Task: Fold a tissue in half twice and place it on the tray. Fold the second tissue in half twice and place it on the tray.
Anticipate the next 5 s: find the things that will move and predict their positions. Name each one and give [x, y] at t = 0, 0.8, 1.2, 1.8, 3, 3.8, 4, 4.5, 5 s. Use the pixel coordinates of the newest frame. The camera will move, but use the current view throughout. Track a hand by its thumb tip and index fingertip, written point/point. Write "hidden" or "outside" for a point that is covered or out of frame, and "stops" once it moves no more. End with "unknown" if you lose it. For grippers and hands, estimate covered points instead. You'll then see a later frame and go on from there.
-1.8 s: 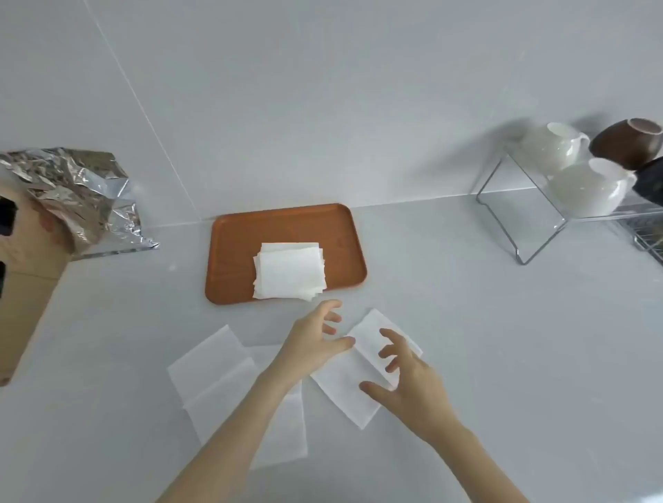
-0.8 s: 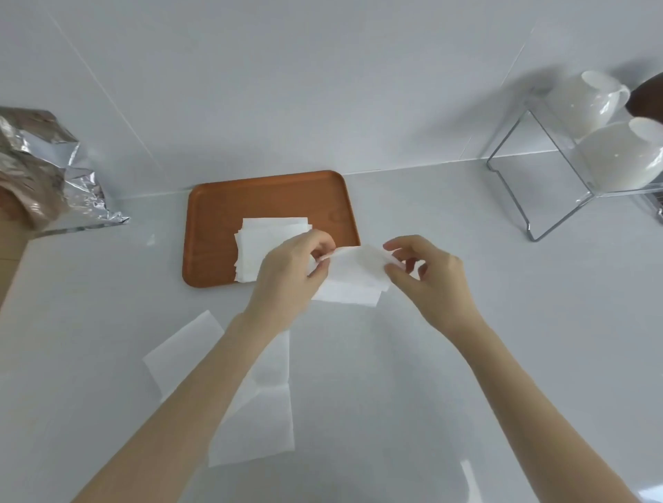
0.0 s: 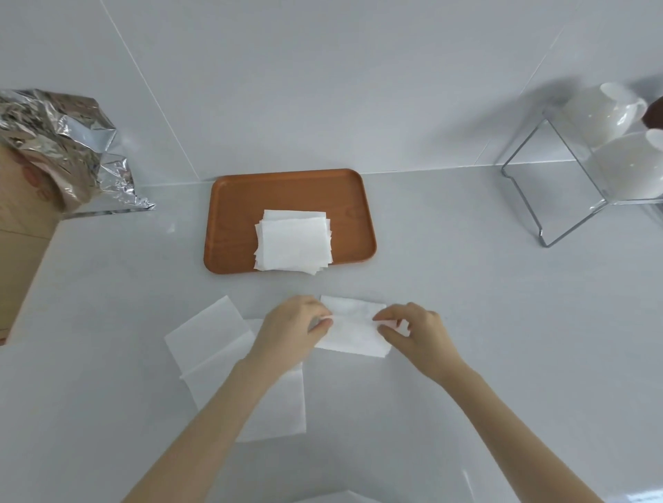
white paper tissue: [354, 330] [351, 321] [322, 291] [288, 238] stops
white paper tissue: [213, 355] [213, 355] [213, 355] [213, 355] [220, 321] [335, 353] [336, 341] [337, 334] [332, 327]
left hand: [328, 317]/[330, 320] [331, 356]/[334, 339] [301, 278]/[307, 273] [262, 227]/[264, 217] [184, 293]/[185, 290] [309, 392]/[316, 390] [305, 349]/[313, 348] [310, 333]/[317, 317] [316, 351]/[321, 342]
right hand: [382, 328]/[374, 322] [373, 354]/[370, 350] [354, 270]/[351, 267] [312, 219]/[311, 218] [251, 269]/[246, 272] [379, 392]/[372, 395] [381, 349]/[374, 349] [366, 323]/[365, 308] [361, 342]/[360, 342]

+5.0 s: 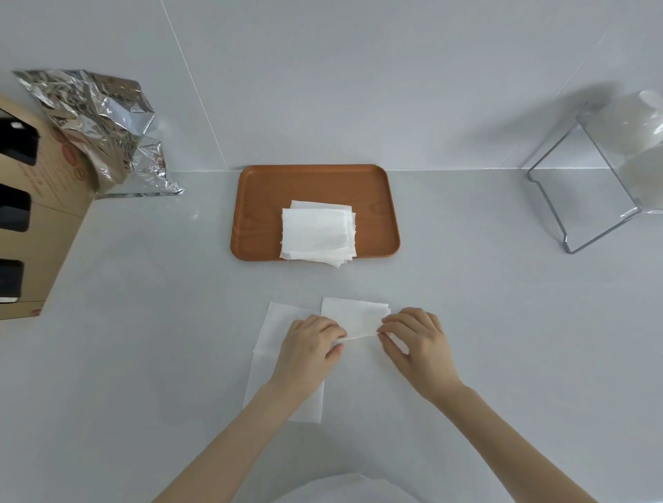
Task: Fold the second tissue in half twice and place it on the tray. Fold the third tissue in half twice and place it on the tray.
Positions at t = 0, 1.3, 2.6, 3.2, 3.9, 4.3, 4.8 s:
white paper tissue: [355, 318] [314, 229] [314, 229] [314, 229] [314, 229] [314, 229] hidden
white paper tissue: [271, 358] [271, 358] [327, 351] [327, 330] [326, 325] [320, 249] [315, 231]
left hand: [339, 341]/[345, 333] [274, 282]/[279, 273] [306, 393]/[312, 392] [301, 327]/[302, 304] [304, 354]/[307, 348] [291, 235]/[293, 227] [287, 222]/[277, 209]
right hand: [384, 335]/[383, 335] [336, 283]/[335, 285] [364, 388]/[354, 389] [358, 326]/[355, 295] [357, 343]/[354, 343] [347, 233]/[350, 233] [337, 224]/[346, 212]

